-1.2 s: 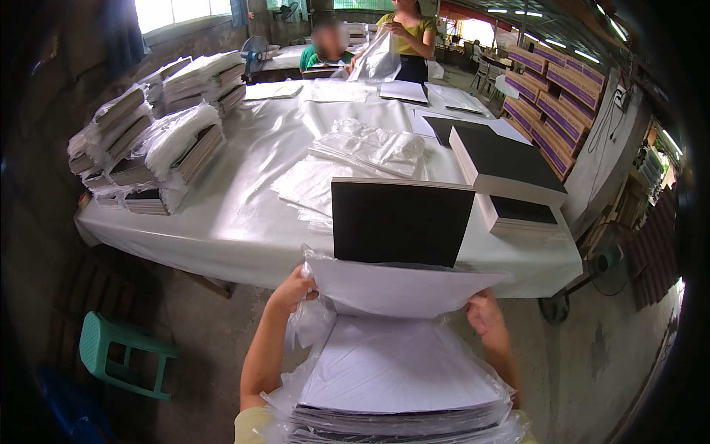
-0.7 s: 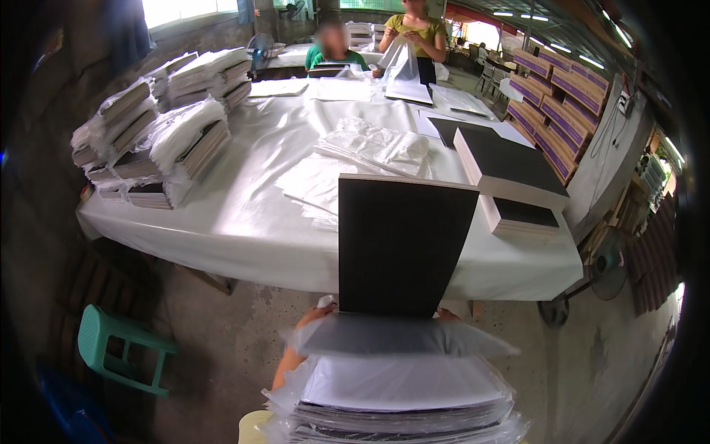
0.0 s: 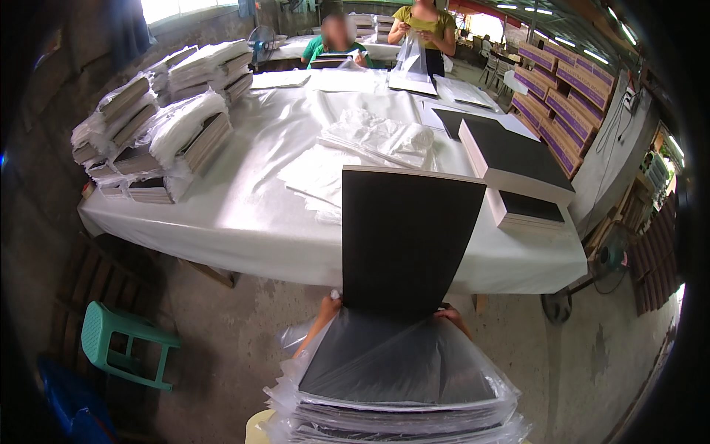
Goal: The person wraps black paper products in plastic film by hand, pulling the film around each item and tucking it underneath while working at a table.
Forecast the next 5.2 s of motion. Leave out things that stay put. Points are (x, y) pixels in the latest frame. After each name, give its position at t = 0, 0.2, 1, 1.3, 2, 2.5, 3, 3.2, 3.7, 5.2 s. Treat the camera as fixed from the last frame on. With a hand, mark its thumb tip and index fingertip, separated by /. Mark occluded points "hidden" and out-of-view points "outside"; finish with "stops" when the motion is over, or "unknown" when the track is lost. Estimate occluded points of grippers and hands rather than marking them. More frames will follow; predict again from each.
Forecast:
bunched clear plastic film bags: (302, 331) (303, 330) (308, 271) (381, 271) (394, 269) (389, 278) (384, 280) (378, 273) (388, 283) (389, 287)
left hand: (341, 298)/(339, 298) (338, 299)/(335, 294) (328, 220)/(348, 215) (367, 211)/(393, 191) (406, 254)/(403, 246) (400, 248)/(396, 248) (354, 232)/(349, 238) (388, 252)/(368, 239) (411, 262)/(405, 260) (418, 272)/(415, 264)
right hand: (433, 317)/(432, 308) (432, 318)/(431, 310) (494, 241)/(494, 234) (401, 262)/(416, 217) (418, 239)/(438, 207) (423, 238)/(431, 218) (433, 238)/(439, 218) (427, 245)/(433, 230) (425, 251)/(424, 256) (431, 254)/(429, 258)

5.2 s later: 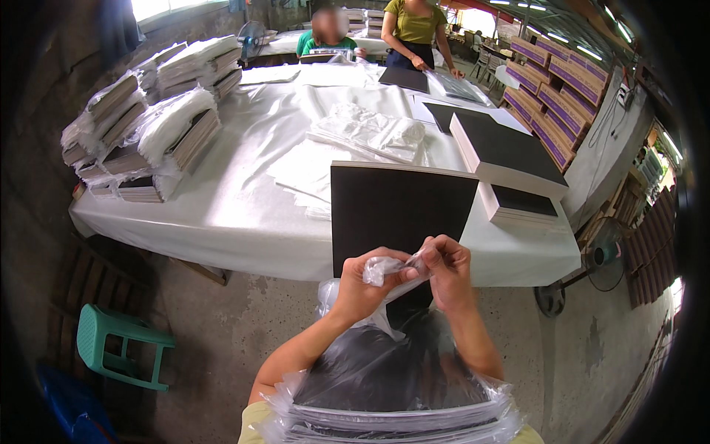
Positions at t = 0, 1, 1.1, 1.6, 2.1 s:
bunched clear plastic film bags: (383, 283) (404, 301) (398, 297) (445, 290) (438, 289)
left hand: (412, 267)/(409, 260) (341, 329)/(347, 321) (320, 308)/(331, 302) (323, 312)/(361, 278) (334, 350)/(366, 331)
right hand: (426, 249)/(424, 253) (527, 220)/(514, 229) (519, 222)/(504, 232) (458, 331)/(429, 318) (528, 228)/(491, 216)

